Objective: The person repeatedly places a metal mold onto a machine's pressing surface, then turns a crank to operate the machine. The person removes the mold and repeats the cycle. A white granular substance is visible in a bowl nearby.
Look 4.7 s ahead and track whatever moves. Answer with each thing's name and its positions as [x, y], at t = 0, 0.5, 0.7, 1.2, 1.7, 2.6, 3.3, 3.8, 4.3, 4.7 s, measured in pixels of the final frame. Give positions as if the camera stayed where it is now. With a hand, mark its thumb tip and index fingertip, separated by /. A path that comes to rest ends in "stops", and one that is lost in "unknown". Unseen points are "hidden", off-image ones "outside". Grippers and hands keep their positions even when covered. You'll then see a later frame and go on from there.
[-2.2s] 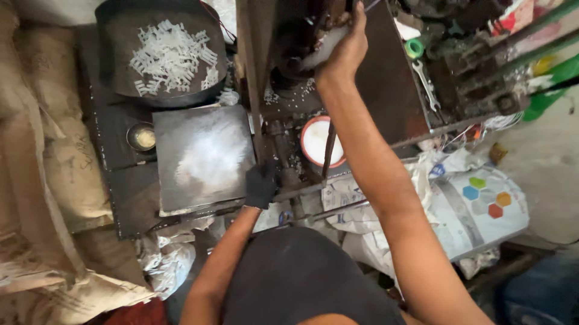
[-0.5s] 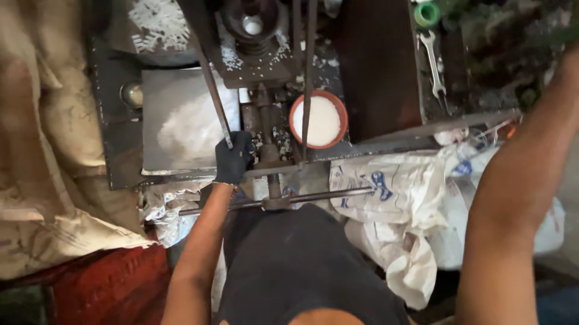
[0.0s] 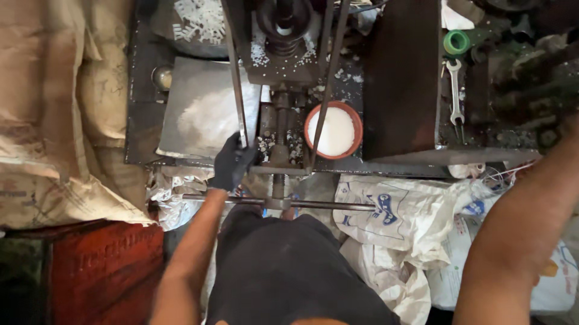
metal T-bar crank handle: [279, 203] [283, 200] [286, 203] [286, 205] [280, 190] [284, 199] stops
plain steel mold half: hidden hidden hidden hidden hidden hidden hidden [211, 108] [205, 113] [216, 133]
left hand: [249, 153]/[243, 142] [222, 201]/[217, 194] [223, 194]/[219, 191] [226, 195]/[222, 192] [232, 178]/[239, 179] [239, 119]/[243, 121] [271, 102]/[266, 84] [209, 114]/[192, 94] [174, 139]/[177, 136] [190, 159]/[193, 142]

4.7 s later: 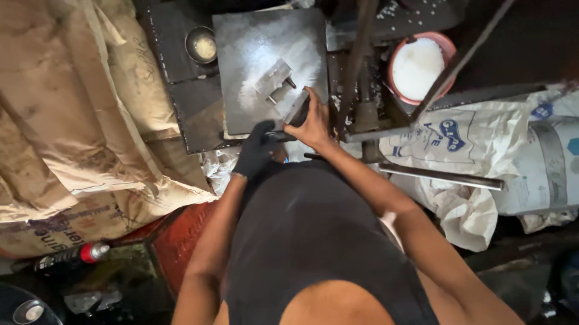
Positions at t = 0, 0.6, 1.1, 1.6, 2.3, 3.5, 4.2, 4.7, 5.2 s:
steel mold half with guide pins: [273, 79] [273, 79] [274, 79] [275, 79] [317, 76] [275, 85] [274, 72] [278, 78] [275, 80]
plain steel mold half: [298, 107] [326, 50] hidden hidden hidden hidden hidden hidden hidden
small white molded plastic piece: hidden hidden hidden hidden hidden hidden [285, 89] [294, 100] hidden
left hand: [274, 144]/[270, 124] [333, 55]/[328, 43] [325, 38]/[322, 31] [290, 101]/[269, 59] [328, 105]/[323, 46] [265, 59]/[264, 53] [259, 49]/[263, 52] [245, 77]/[249, 71] [274, 110]/[243, 74]
right hand: [285, 123]/[309, 84] [390, 89]/[393, 86] [389, 87]/[392, 85] [388, 87]/[390, 85] [391, 90]/[393, 88] [292, 99]/[292, 99] [294, 97]/[290, 101] [305, 108]/[301, 112] [271, 35]/[263, 9]

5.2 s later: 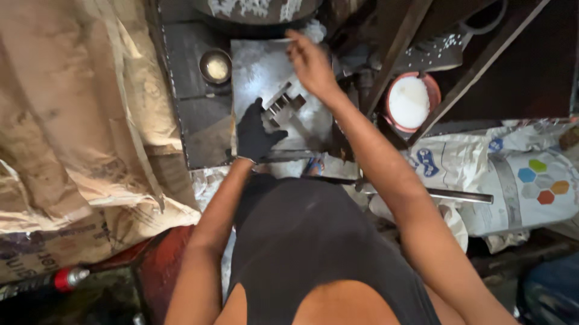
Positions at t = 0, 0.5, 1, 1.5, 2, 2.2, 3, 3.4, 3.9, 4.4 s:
metal T-bar crank handle: [366, 185] [366, 185] [366, 185] [366, 185] [366, 185] [366, 185] [366, 185] [366, 185] [366, 185] [356, 175]
steel mold half with guide pins: [283, 105] [280, 101] [280, 104] [280, 104] [280, 104] [282, 97] [327, 61] [349, 54] hidden hidden
plain steel mold half: hidden hidden hidden [343, 88] [306, 116] [299, 109] [333, 70] [350, 59] hidden hidden
left hand: [286, 134]/[259, 98] [281, 118]/[266, 109] [347, 104]/[333, 83] [344, 96]/[336, 83] [277, 134]/[265, 119] [274, 112]/[269, 98] [327, 86]/[319, 58] [347, 70]/[334, 52] [362, 65]/[355, 56] [292, 100]/[295, 99]
right hand: [293, 66]/[288, 43] [294, 100]/[282, 88] [393, 127]/[394, 129] [385, 131]/[386, 131] [299, 126]/[315, 104] [293, 115]/[306, 100] [384, 125]/[386, 122] [384, 123]/[385, 121] [382, 120]/[382, 118] [394, 170]/[399, 167]

